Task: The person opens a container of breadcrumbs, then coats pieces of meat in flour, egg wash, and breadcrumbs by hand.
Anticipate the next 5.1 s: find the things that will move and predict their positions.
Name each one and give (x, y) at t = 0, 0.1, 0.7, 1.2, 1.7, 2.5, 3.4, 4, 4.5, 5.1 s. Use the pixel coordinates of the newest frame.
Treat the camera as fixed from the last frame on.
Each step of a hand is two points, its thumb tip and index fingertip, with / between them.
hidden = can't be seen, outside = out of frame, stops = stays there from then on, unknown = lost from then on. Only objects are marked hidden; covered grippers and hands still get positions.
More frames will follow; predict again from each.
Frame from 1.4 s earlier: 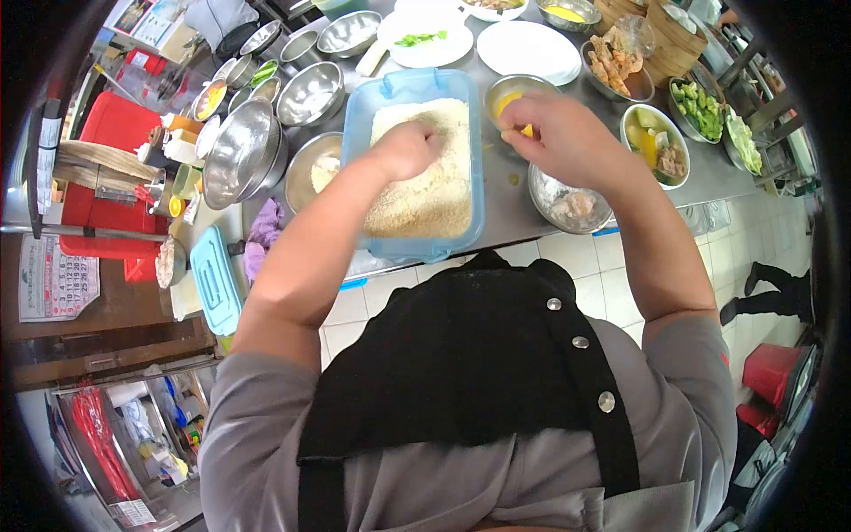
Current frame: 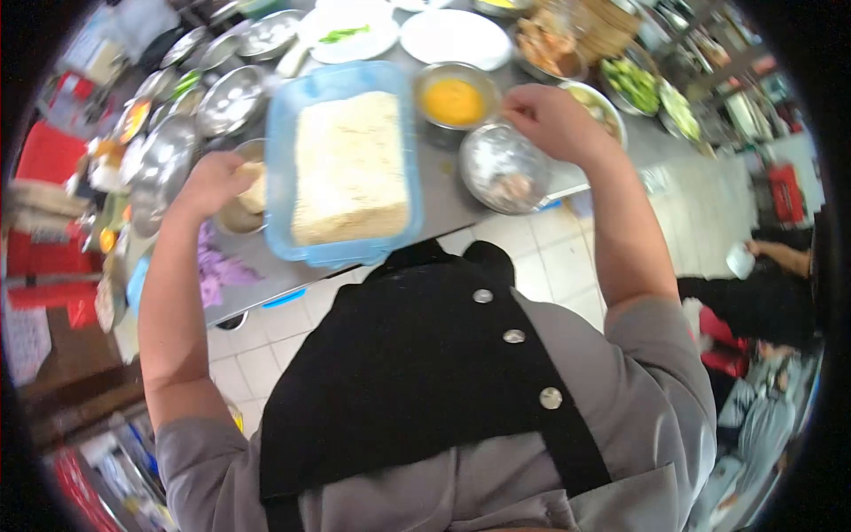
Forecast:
raw pink meat piece: (509, 188) (509, 188) (502, 177) (503, 174) (501, 171) (475, 91) (430, 106) (439, 88) (454, 89) (454, 95)
left hand: (248, 180)/(243, 175) (247, 175)/(240, 168) (252, 151)/(242, 136) (260, 164)/(250, 149) (260, 161)/(252, 147) (255, 172)/(246, 156) (256, 189)/(244, 171) (289, 188)/(281, 170) (374, 185)/(364, 148) (346, 116)/(343, 114)
right hand: (513, 115)/(512, 113) (522, 135)/(522, 131) (513, 168)/(518, 165) (507, 157)/(512, 146) (504, 167)/(504, 158) (487, 95)/(489, 79) (450, 110)/(446, 107) (451, 80)/(449, 70) (468, 70)/(465, 59) (474, 78)/(475, 65)

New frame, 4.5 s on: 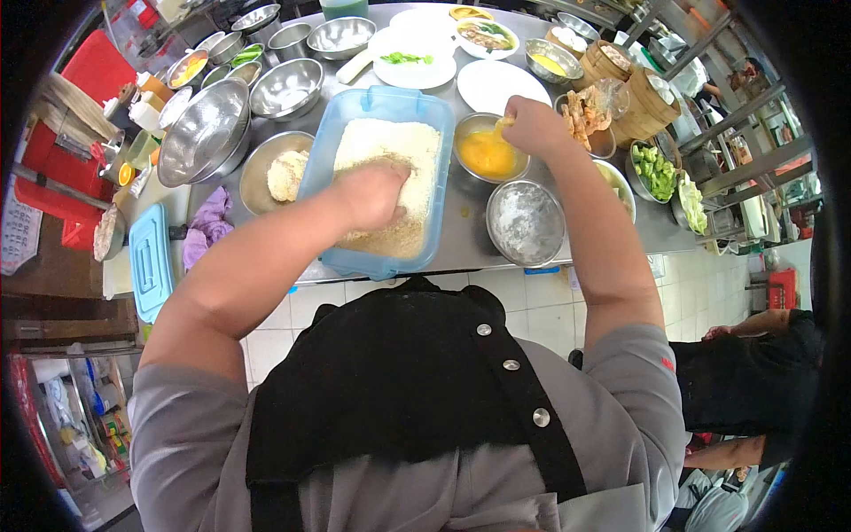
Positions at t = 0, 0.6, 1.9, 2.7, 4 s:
raw pink meat piece: (493, 142) (492, 147) (361, 187) hidden hidden
left hand: (400, 210)/(399, 172) (395, 140)/(390, 137) (416, 177)/(404, 164) (402, 230)/(384, 189) (418, 135)/(396, 143)
right hand: (511, 129)/(511, 117) (514, 137)/(518, 125) (479, 169)/(480, 156) (496, 178)/(498, 171) (509, 196)/(512, 191)

